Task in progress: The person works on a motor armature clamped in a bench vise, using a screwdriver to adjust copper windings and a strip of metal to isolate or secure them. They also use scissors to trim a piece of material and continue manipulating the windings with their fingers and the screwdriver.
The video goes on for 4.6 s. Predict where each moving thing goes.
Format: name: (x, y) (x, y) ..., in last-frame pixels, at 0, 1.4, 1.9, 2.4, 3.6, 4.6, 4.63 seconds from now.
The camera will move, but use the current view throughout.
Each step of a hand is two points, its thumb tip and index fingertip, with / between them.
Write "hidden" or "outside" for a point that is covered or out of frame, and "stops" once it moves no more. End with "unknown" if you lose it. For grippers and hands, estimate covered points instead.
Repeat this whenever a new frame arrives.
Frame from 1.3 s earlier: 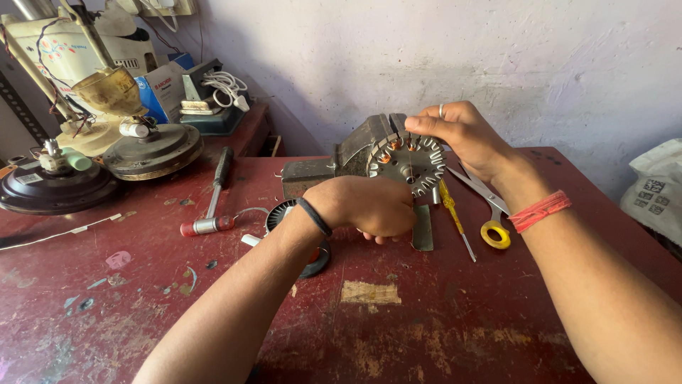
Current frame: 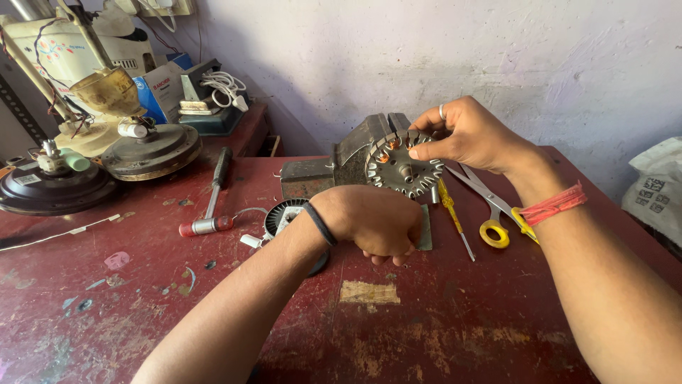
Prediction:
thin copper wire strand: (412, 179) hidden hidden (412, 148) (410, 147) hidden hidden
left hand: (403, 257)/(390, 263) (413, 221)/(397, 240) (417, 223)/(400, 246) (410, 153)/(394, 186) (421, 173)/(413, 182) (405, 209)/(397, 214) (406, 213)/(397, 215)
right hand: (413, 157)/(406, 143) (418, 169)/(404, 150) (423, 158)/(417, 149) (427, 145)/(429, 131) (419, 152)/(407, 137) (415, 156)/(405, 141) (415, 156)/(405, 142)

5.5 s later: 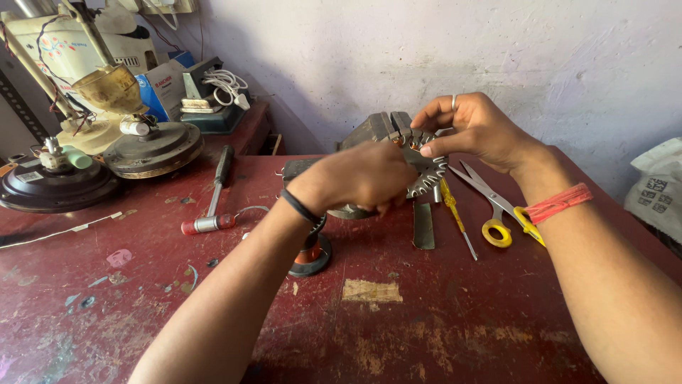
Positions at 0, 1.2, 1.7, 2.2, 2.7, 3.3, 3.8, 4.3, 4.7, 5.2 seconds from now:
thin copper wire strand: hidden (408, 127) (408, 129) (411, 146) (414, 164) (413, 145) (414, 163) (416, 169) (407, 195) (397, 227)
left hand: (416, 172)/(395, 204) (411, 97)/(413, 133) (406, 100)/(408, 134) (422, 177)/(404, 204) (414, 218)/(396, 237) (427, 190)/(406, 216) (428, 215)/(405, 240) (424, 220)/(393, 241) (405, 127)/(403, 95) (400, 141)/(414, 125)
right hand: (426, 154)/(414, 131) (419, 110)/(415, 106) (419, 113)/(423, 103) (416, 120)/(417, 116) (433, 116)/(424, 106) (422, 153)/(412, 119) (422, 154)/(412, 129) (423, 154)/(413, 127) (535, 51)/(532, 55) (458, 223)/(471, 213)

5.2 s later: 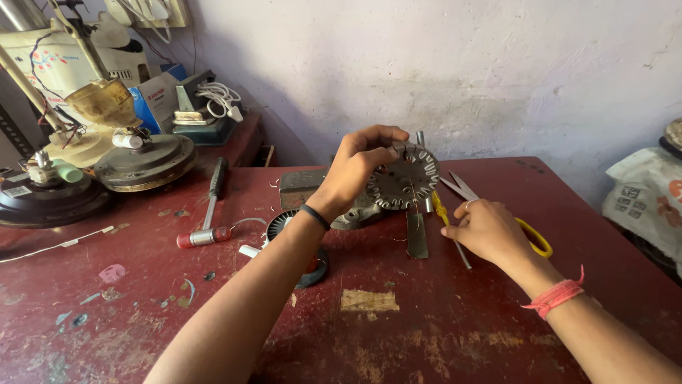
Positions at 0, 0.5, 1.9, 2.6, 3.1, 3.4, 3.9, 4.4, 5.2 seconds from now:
yellow screwdriver: (448, 225) (481, 184) (560, 110) (514, 125) (514, 145) (511, 160) (512, 161) (499, 138) (449, 175)
thin copper wire strand: (392, 237) (392, 237) (392, 237) (392, 237) (392, 237) (392, 237) (392, 237) (396, 220) (403, 191)
left hand: (392, 153)/(405, 138) (401, 164)/(403, 141) (402, 168)/(392, 149) (398, 167)/(395, 144) (396, 167)/(393, 145) (400, 166)/(391, 145) (401, 165)/(398, 136) (418, 239)/(370, 238) (404, 264)/(388, 266)
right hand: (449, 231)/(460, 221) (480, 197)/(476, 193) (525, 106)/(509, 118) (473, 130)/(475, 133) (458, 146)/(460, 145) (443, 155)/(452, 152) (443, 156)/(448, 149) (455, 99)/(445, 109) (406, 182)/(397, 163)

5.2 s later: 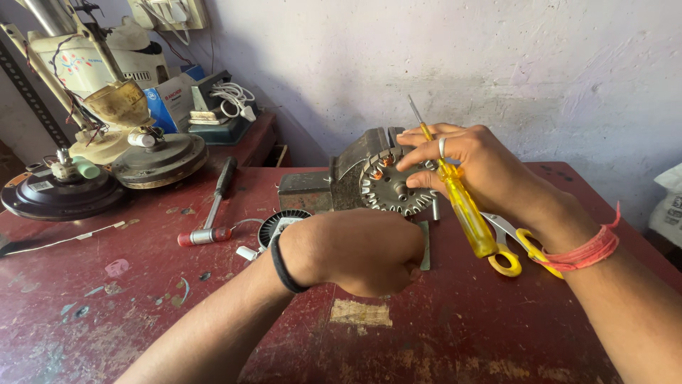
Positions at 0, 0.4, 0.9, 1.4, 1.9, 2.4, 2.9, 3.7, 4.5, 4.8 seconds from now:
yellow screwdriver: (452, 181) (464, 172) (475, 169) (468, 168) (471, 158) (474, 159) (478, 151) (474, 159) (524, 163) (536, 237)
left hand: (402, 276)/(386, 276) (417, 196)/(392, 225) (403, 158)/(385, 193) (405, 174)/(387, 208) (404, 176)/(389, 212) (411, 192)/(386, 232) (399, 209)/(385, 236) (413, 237)/(385, 257) (418, 174)/(410, 134) (426, 171)/(419, 146)
right hand: (410, 187)/(401, 167) (412, 179)/(408, 171) (421, 170)/(411, 147) (412, 173)/(399, 146) (407, 170)/(400, 154) (411, 171)/(406, 162) (418, 145)/(412, 154) (417, 180)/(409, 156) (468, 142)/(453, 132) (488, 191)/(477, 173)

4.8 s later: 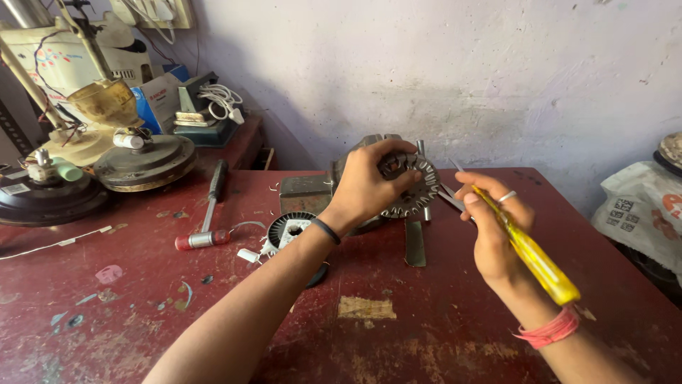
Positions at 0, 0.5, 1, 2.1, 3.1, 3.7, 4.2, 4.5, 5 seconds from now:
yellow screwdriver: (516, 234) (501, 220) (508, 204) (538, 216) (507, 204) (479, 244) (476, 256) stops
thin copper wire strand: hidden hidden hidden hidden (331, 253) hidden hidden hidden (263, 202)
left hand: (418, 175)/(411, 152) (410, 177)/(406, 157) (406, 183)/(409, 158) (399, 177)/(403, 156) (372, 238)/(341, 235) (380, 278)/(393, 251) (358, 244)/(355, 211) (329, 225)/(333, 189) (265, 181)/(282, 163)
right hand: (473, 194)/(463, 177) (447, 206)/(453, 194) (464, 204)/(461, 196) (464, 202)/(467, 196) (454, 206)/(470, 225) (439, 245)/(464, 250) (440, 248)/(462, 254) stops

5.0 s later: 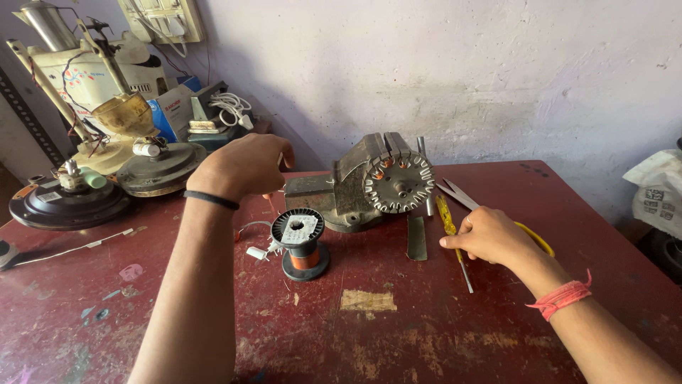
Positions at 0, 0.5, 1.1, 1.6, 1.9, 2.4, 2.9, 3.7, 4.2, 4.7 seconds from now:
black spool of copper wire: (302, 244) (288, 235) (321, 290) stops
thin copper wire strand: (271, 203) (282, 191) (390, 218) (388, 241) (416, 237) (465, 229) (457, 241) (453, 281) (449, 285) (454, 163)
left hand: (271, 182)/(288, 165) (286, 168)/(287, 171) (346, 228)/(355, 233) (400, 191)/(404, 200) (413, 222)/(433, 237) (416, 335)/(445, 283) (426, 363)/(441, 297) (402, 167)/(403, 145) (402, 172)/(409, 150) (402, 170)/(413, 157)
right hand: (445, 243)/(466, 249) (443, 241)/(464, 247) (428, 213)/(434, 225) (384, 273)/(385, 273) (400, 247)/(408, 260) (456, 183)/(424, 204) (434, 212)/(422, 210) (433, 237)/(420, 235) (435, 239)/(420, 236) (475, 177)/(462, 176)

